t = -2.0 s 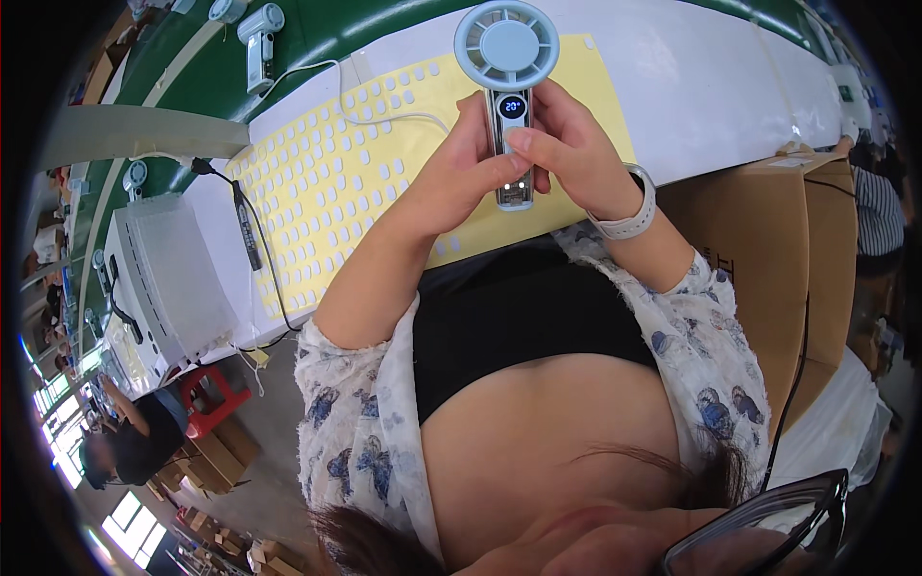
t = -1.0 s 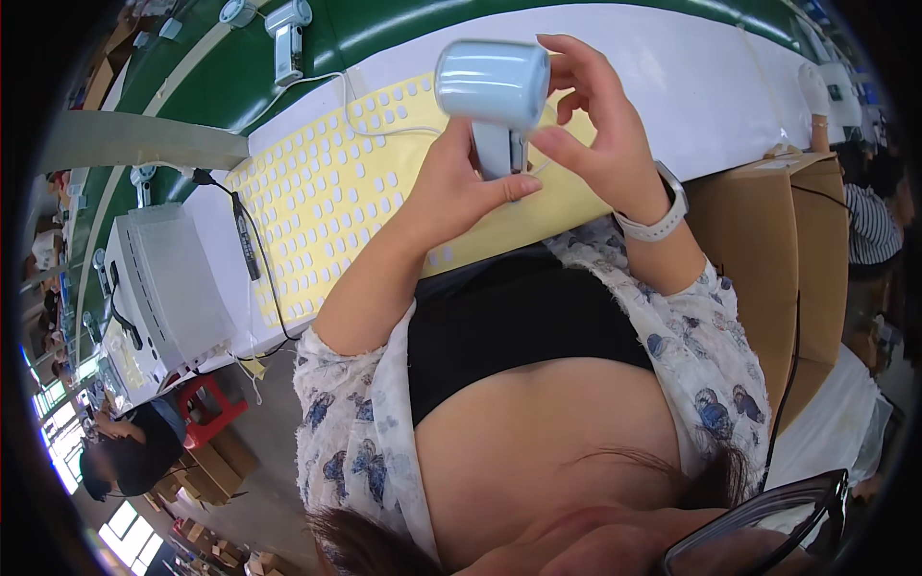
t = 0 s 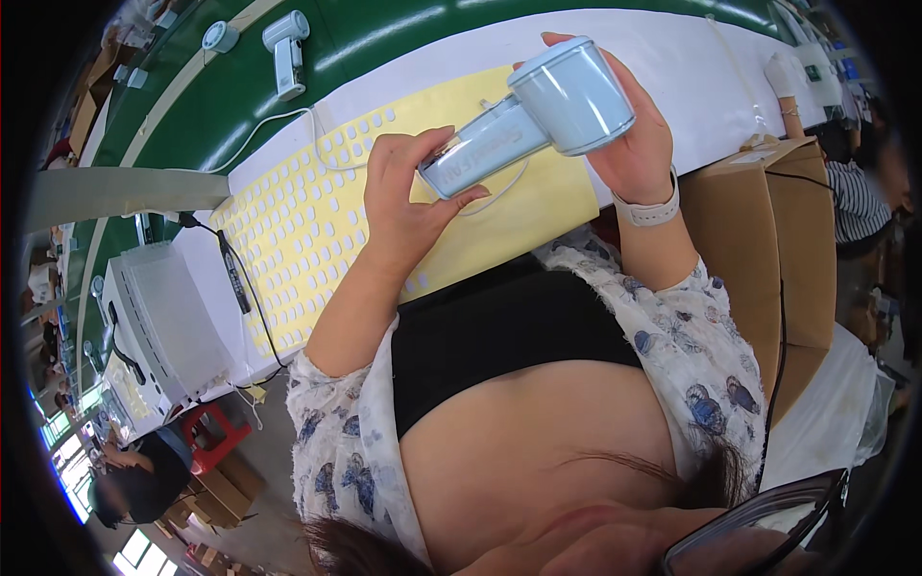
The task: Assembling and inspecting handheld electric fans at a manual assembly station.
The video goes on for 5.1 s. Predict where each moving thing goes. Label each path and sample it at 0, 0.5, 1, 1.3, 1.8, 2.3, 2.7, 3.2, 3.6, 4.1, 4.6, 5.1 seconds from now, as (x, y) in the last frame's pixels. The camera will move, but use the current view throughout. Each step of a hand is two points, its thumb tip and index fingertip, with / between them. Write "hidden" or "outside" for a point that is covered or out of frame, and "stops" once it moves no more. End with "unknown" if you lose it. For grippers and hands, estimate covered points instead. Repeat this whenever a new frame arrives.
light blue handheld fan: (530, 120) (533, 109) (511, 114) (503, 124) (507, 124) (804, 262) (728, 130) (681, 24) (718, 28) stops
light blue handheld fan: (287, 50) (287, 50) (287, 50) (287, 50) (287, 50) (287, 50) (287, 50) (287, 50) outside outside outside (407, 76)
light blue handheld fan: (143, 225) (143, 225) (143, 225) (143, 225) (143, 225) (143, 225) (143, 225) (143, 225) (143, 225) (200, 120) (257, 133) (341, 124)
left hand: (482, 189)/(451, 132) (503, 220)/(444, 128) (518, 254)/(483, 129) (491, 238)/(542, 174) (489, 211)/(533, 187) (519, 197)/(512, 134) (513, 200)/(513, 151) (424, 279)/(419, 222) (433, 176)/(418, 129) (212, 127)/(191, 136) (276, 123)/(283, 115) (274, 138)/(360, 86)
right hand: (614, 73)/(561, 40) (624, 67)/(562, 35) (576, 75)/(540, 28) (545, 130)/(466, 103) (529, 153)/(483, 97) (792, 257)/(784, 100) (777, 162)/(744, 49) (672, 24)/(684, 4) (432, 3)/outside (486, 9)/outside (510, 67)/(505, 32) (445, 142)/(442, 71)

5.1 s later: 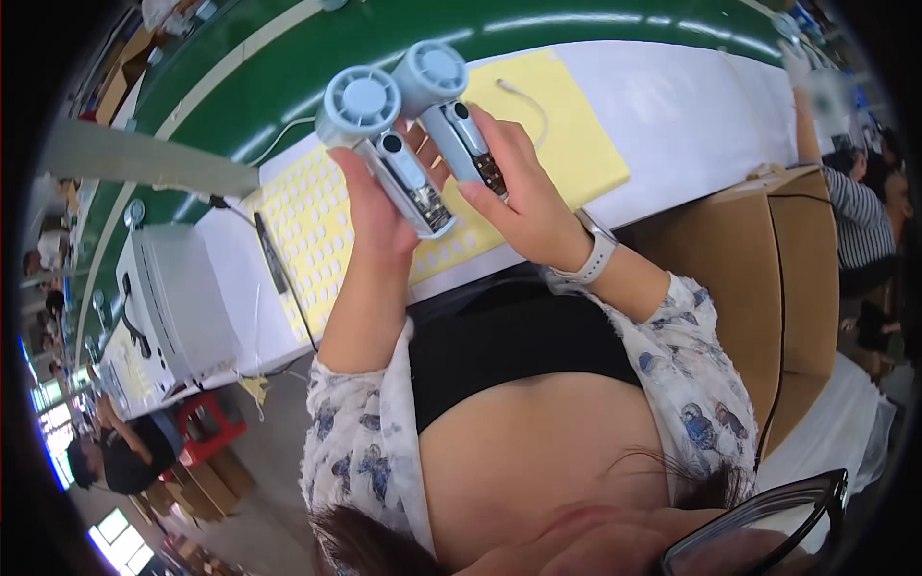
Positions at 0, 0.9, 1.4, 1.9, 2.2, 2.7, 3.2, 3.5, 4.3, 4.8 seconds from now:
light blue handheld fan: (451, 115) (384, 145) (387, 141) (382, 144) (380, 142) (349, 134) (366, 142) (379, 137) (363, 128) (493, 146)
light blue handheld fan: (388, 147) (309, 189) (312, 188) (307, 191) (311, 197) (291, 181) (300, 190) (312, 189) (310, 183) (432, 182)
white charging cable: (521, 95) (459, 288) (413, 305) (396, 310) (397, 305) (395, 301) (403, 293) (403, 288) (400, 288) (366, 175)
left hand: (320, 149)/(400, 114) (276, 182)/(354, 162) (263, 194)/(346, 171) (261, 212)/(348, 174) (264, 228)/(350, 179) (254, 198)/(321, 165) (250, 212)/(329, 170) (259, 219)/(349, 167) (254, 219)/(339, 161) (391, 198)/(464, 167)
right hand: (471, 174)/(474, 110) (485, 213)/(474, 219) (436, 246)/(439, 271) (439, 241)/(440, 272) (435, 237)/(439, 268) (438, 260)/(443, 272) (445, 233)/(450, 257) (450, 232)/(453, 255) (459, 225)/(459, 243) (484, 183)/(464, 153)

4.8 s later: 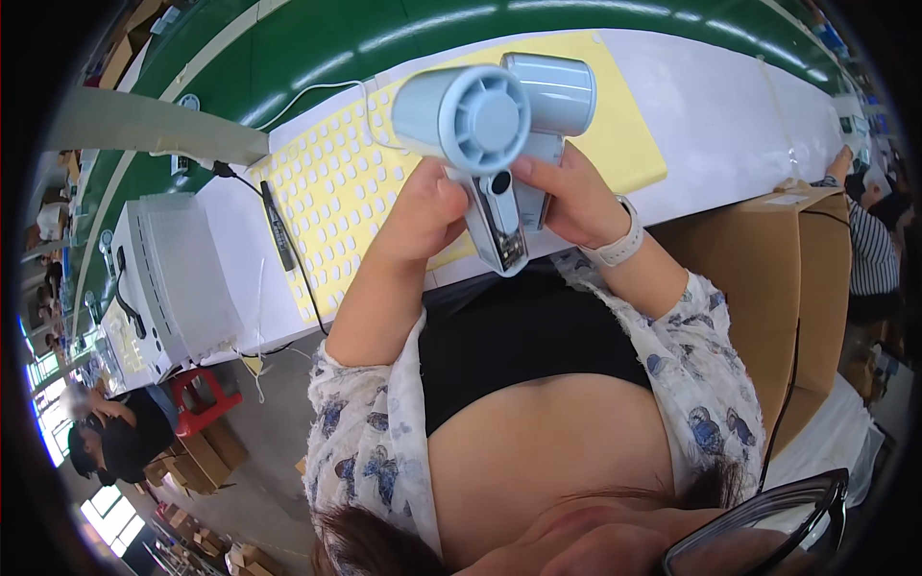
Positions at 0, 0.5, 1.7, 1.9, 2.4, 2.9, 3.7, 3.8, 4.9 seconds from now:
light blue handheld fan: (545, 127) (566, 132) (558, 133) (558, 134) (566, 127) (564, 133) (568, 136) (571, 139) (587, 140)
light blue handheld fan: (483, 161) (447, 126) (465, 129) (466, 132) (469, 128) (474, 133) (484, 139) stops
left hand: (422, 171)/(498, 142) (460, 141)/(467, 107) (479, 156)/(486, 113) (482, 158)/(488, 113) (489, 179)/(492, 116) (495, 184)/(495, 114) (510, 192)/(502, 123) (511, 193)/(503, 124) (504, 190)/(486, 116)
right hand: (520, 163)/(497, 127) (564, 153)/(541, 123) (563, 156)/(533, 117) (562, 157)/(535, 120) (567, 168)/(536, 122) (563, 176)/(530, 124) (582, 176)/(535, 131) (584, 174)/(536, 130) (618, 162)/(580, 100)

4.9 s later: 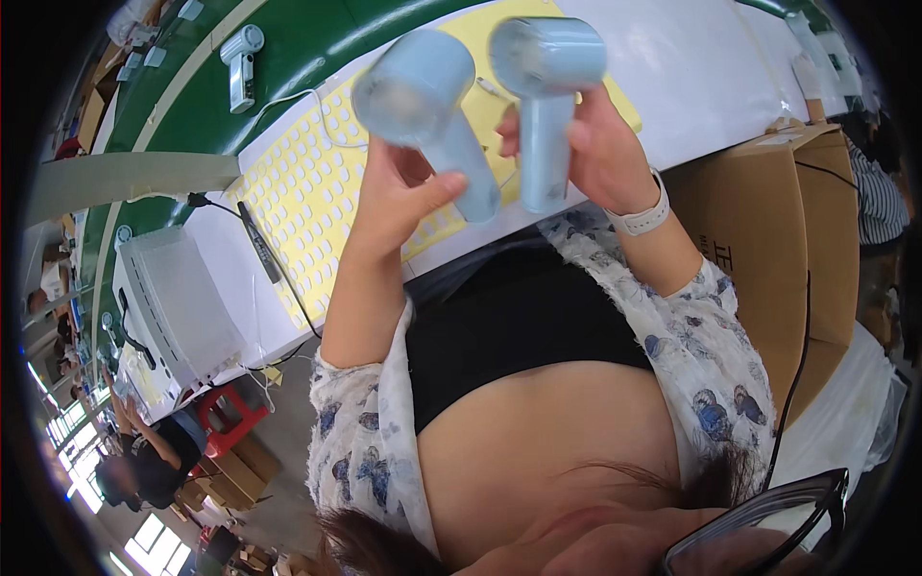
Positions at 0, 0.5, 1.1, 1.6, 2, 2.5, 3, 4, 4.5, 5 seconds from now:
light blue handheld fan: (546, 104) (547, 179) (510, 142) (495, 140) (492, 143) (744, 211) (619, 149) (739, 25) (729, 3) (729, 3)
light blue handheld fan: (432, 127) (422, 175) (424, 160) (416, 158) (425, 156) (315, 377) (336, 213) (723, 18) (699, 18) (699, 18)
light blue handheld fan: (241, 65) (241, 65) (241, 65) (241, 65) (241, 65) (241, 65) (241, 65) (241, 65) (241, 65) outside
light blue handheld fan: (122, 236) (122, 236) (122, 236) (122, 236) (122, 236) (122, 236) (122, 236) (122, 236) (149, 225) (137, 234)
left hand: (459, 173)/(438, 98) (492, 202)/(400, 95) (406, 128)/(407, 96) (389, 115)/(388, 91) (435, 126)/(383, 76) (447, 269)/(272, 161) (391, 239)/(268, 137) (264, 210)/(226, 167) (151, 174)/(143, 185) (171, 175)/(161, 195)
right hand: (581, 121)/(535, 63) (586, 252)/(507, 93) (540, 124)/(517, 52) (517, 114)/(517, 58) (500, 120)/(507, 65) (557, 126)/(594, 30) (620, 187)/(576, 52) (725, 33)/(767, 27) outside outside

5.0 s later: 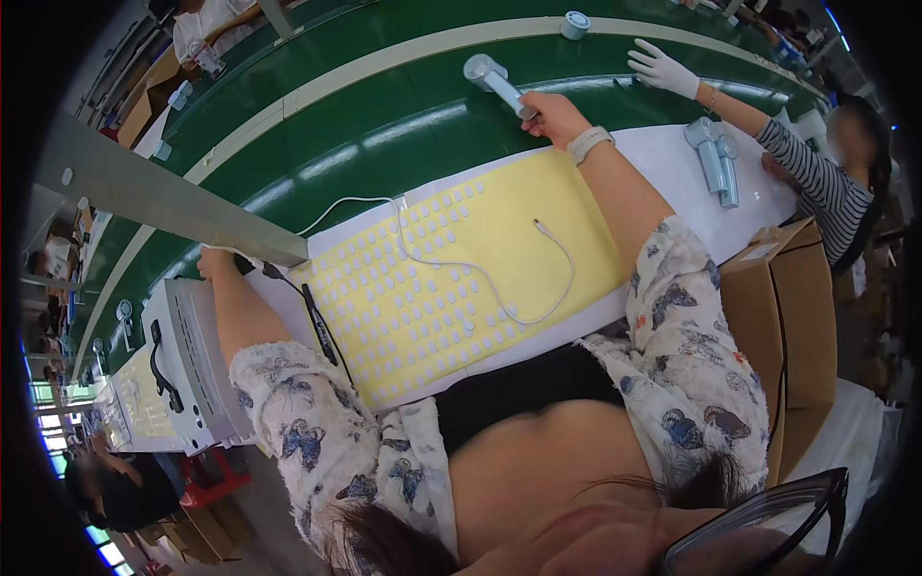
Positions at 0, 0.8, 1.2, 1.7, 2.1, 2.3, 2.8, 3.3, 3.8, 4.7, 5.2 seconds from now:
light blue handheld fan: (497, 84) (521, 109) (544, 111) (482, 176) (451, 195) (468, 207) (430, 204) stops
light blue handheld fan: (187, 258) (172, 258) (393, 216) (435, 231) (412, 229) (430, 241) (400, 235) (393, 238) (394, 239) (388, 245) (395, 251)
white charging cable: (454, 264) (454, 264) (454, 264) (454, 264) (454, 264) (513, 290) (477, 303) (472, 327) (471, 327) (479, 332) (481, 334)
left hand: (220, 229)/(204, 242) (196, 247)/(207, 236) (344, 201)/(415, 184) (392, 214)/(459, 202) (369, 219)/(429, 211) (380, 224)/(449, 224) (346, 238)/(417, 224) (343, 243)/(412, 225) (337, 248)/(405, 224) (333, 258)/(407, 229) (338, 258)/(414, 233)
right hand: (519, 105)/(521, 104) (573, 188)/(529, 159) (615, 167)/(570, 154) (495, 240)/(503, 191) (518, 218)/(523, 204) (502, 228)/(511, 219) (488, 262)/(487, 280) (471, 288)/(473, 314) (471, 288)/(475, 309) (488, 271)/(489, 296) (484, 270)/(479, 288)

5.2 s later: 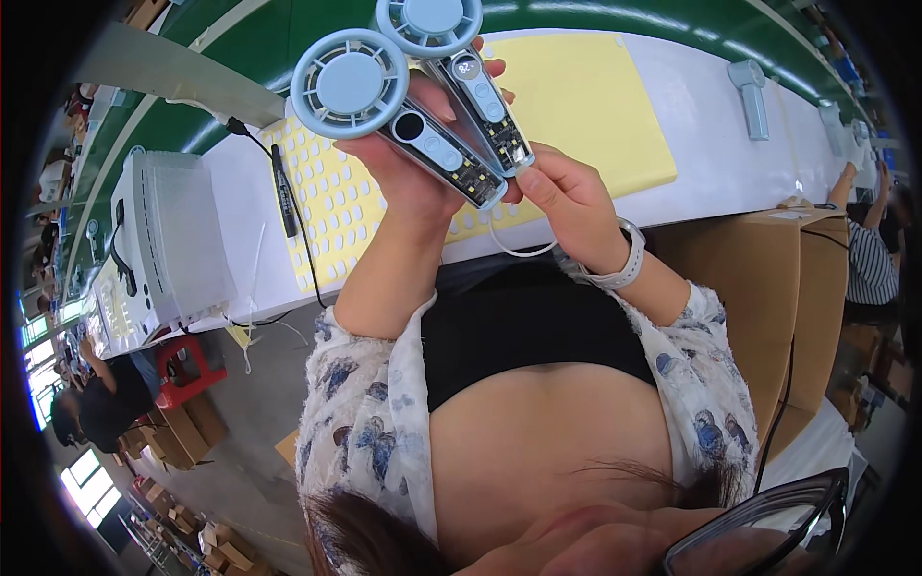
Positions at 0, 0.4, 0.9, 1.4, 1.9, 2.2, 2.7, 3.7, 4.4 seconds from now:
light blue handheld fan: (464, 75) (467, 77) (563, 112) (630, 106) (616, 132) (613, 138) stops
light blue handheld fan: (403, 127) (400, 128) (500, 120) (500, 103) (509, 110) (514, 115) (520, 117) (525, 119) (531, 120)
white charging cable: (498, 245) (500, 247) (417, 117) stops
left hand: (316, 146)/(438, 113) (315, 154)/(428, 104) (432, 105)/(520, 112) (468, 97)/(520, 81) (524, 133)/(528, 93) (529, 138)/(538, 101) (531, 145)/(544, 105) (534, 161)/(543, 107) (544, 166)/(550, 109)
right hand: (524, 174)/(510, 193) (539, 182)/(537, 206) (567, 136)/(559, 94) (649, 133)/(605, 119) (623, 152)/(588, 121) (614, 160)/(586, 122) (606, 163)/(580, 125) (610, 176)/(578, 127) (607, 175)/(577, 130)

